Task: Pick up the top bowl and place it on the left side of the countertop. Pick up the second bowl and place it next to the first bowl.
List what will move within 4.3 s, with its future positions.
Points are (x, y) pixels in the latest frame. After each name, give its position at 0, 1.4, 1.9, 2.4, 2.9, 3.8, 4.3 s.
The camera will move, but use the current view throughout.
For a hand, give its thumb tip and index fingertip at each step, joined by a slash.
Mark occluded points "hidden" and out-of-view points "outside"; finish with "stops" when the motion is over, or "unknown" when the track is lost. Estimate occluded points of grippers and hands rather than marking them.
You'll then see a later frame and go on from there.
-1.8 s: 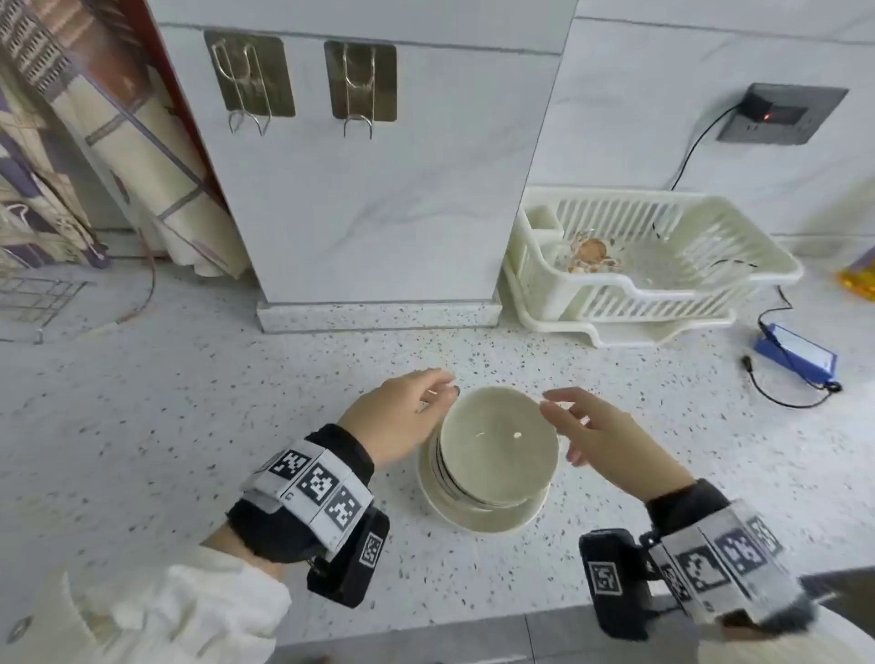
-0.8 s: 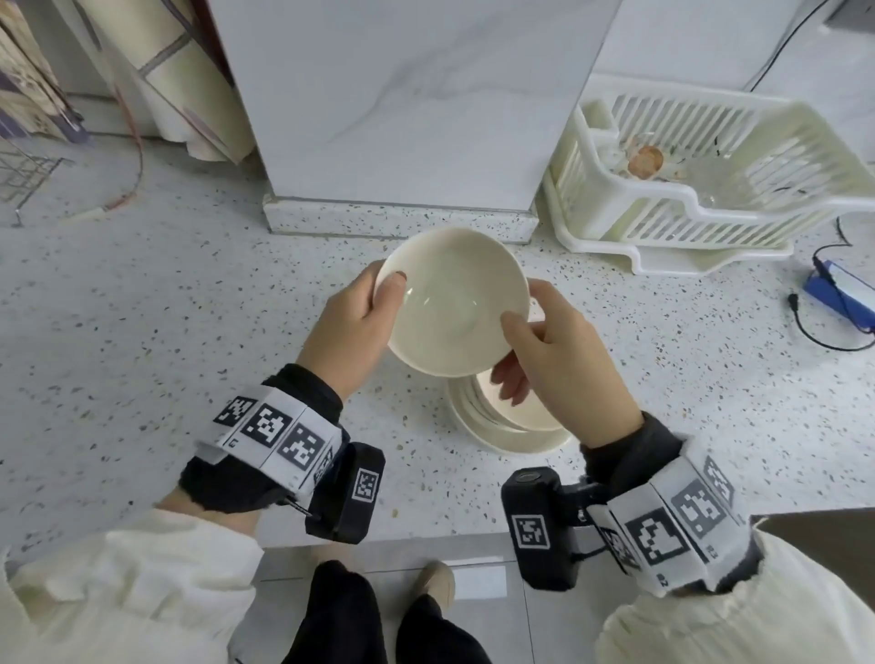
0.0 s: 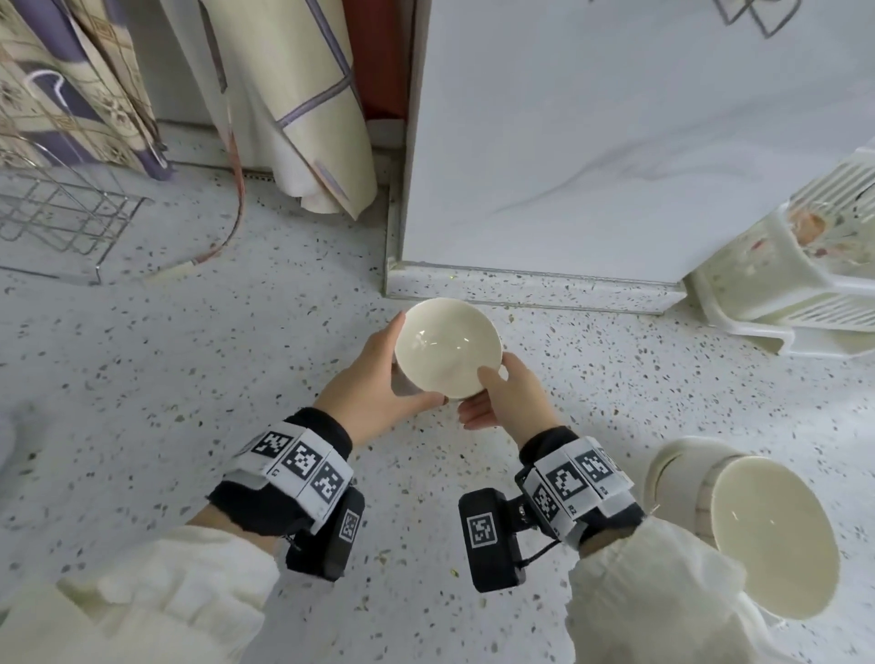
cream striped bowl: (771, 535) (771, 535) (769, 535) (786, 530) (627, 406) (444, 306) (443, 305)
left hand: (451, 397)/(411, 303) (617, 472)/(618, 440) (739, 540)/(714, 473) (730, 537)/(699, 475) (555, 402)/(554, 376) (399, 298)/(413, 296) (401, 303)/(409, 295)
right hand: (482, 369)/(479, 355) (840, 495)/(800, 468) (797, 546)/(771, 522) (848, 543)/(804, 485) (689, 421)/(663, 372) (490, 323)/(479, 304) (484, 324)/(478, 307)

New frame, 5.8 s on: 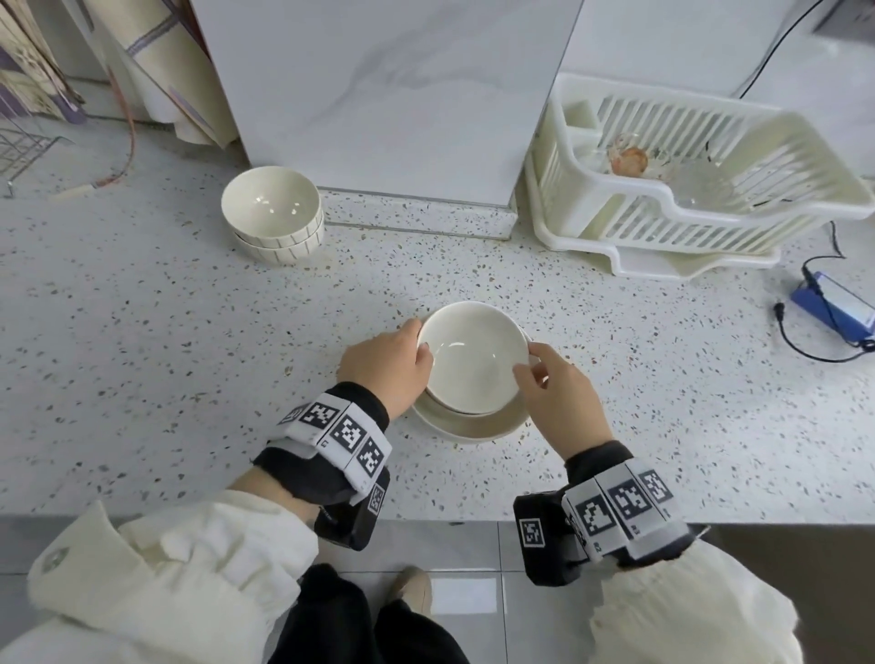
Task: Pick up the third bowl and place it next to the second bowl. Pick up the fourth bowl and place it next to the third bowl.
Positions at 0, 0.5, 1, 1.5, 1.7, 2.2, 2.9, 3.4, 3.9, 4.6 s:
small white bowl: (473, 357) (458, 277) (380, 229) (380, 232) (379, 229) (374, 236) stops
small white bowl: hidden (457, 378) (457, 378) (457, 378) (457, 378) (457, 378) (457, 378) (466, 371) (464, 273) (378, 201)
left hand: (422, 335)/(414, 330) (391, 245)/(404, 250) (287, 223)/(281, 196) (309, 235)/(243, 174) (307, 233)/(243, 176) (287, 236)/(259, 196) (408, 340)/(414, 314) (405, 358)/(418, 314) (385, 317)/(400, 298) (342, 209)/(346, 190)
right hand: (518, 362)/(516, 351) (514, 294)/(503, 297) (421, 248)/(422, 249) (416, 257)/(421, 251) (410, 257)/(416, 250) (421, 236)/(424, 230) (508, 354)/(510, 344) (525, 381)/(510, 339) (523, 294)/(510, 260) (426, 218)/(429, 202)

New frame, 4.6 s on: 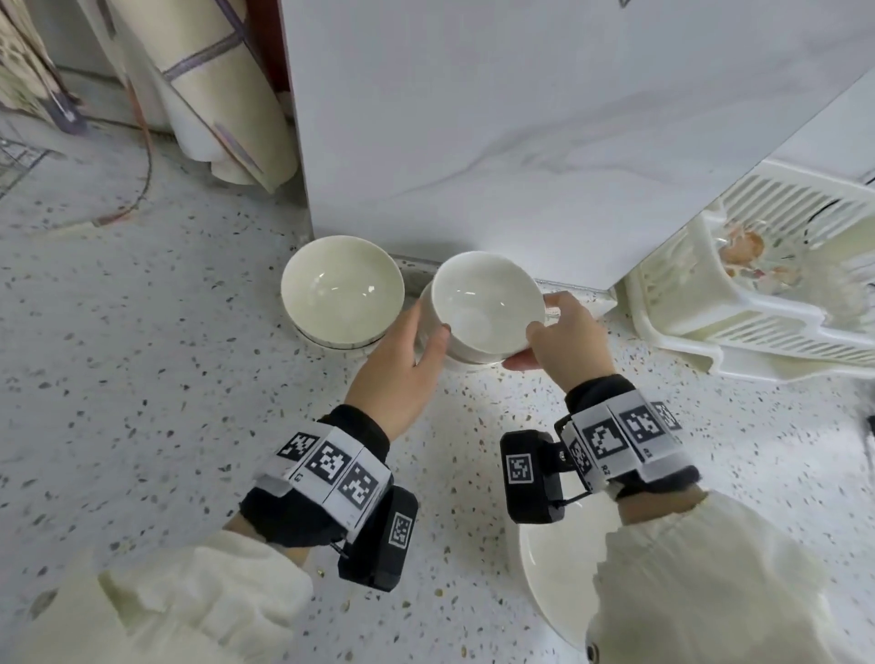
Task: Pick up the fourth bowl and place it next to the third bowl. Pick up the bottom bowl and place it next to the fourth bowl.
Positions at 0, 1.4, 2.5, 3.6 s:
large white bowl: (567, 564) (567, 564) (622, 438) (606, 350)
left hand: (449, 323)/(444, 285) (495, 423)/(479, 378) (575, 454)/(559, 415) (559, 361)/(541, 345)
right hand: (539, 327)/(533, 296) (670, 433)/(650, 416) (674, 472)/(646, 450) (656, 380)/(631, 369)

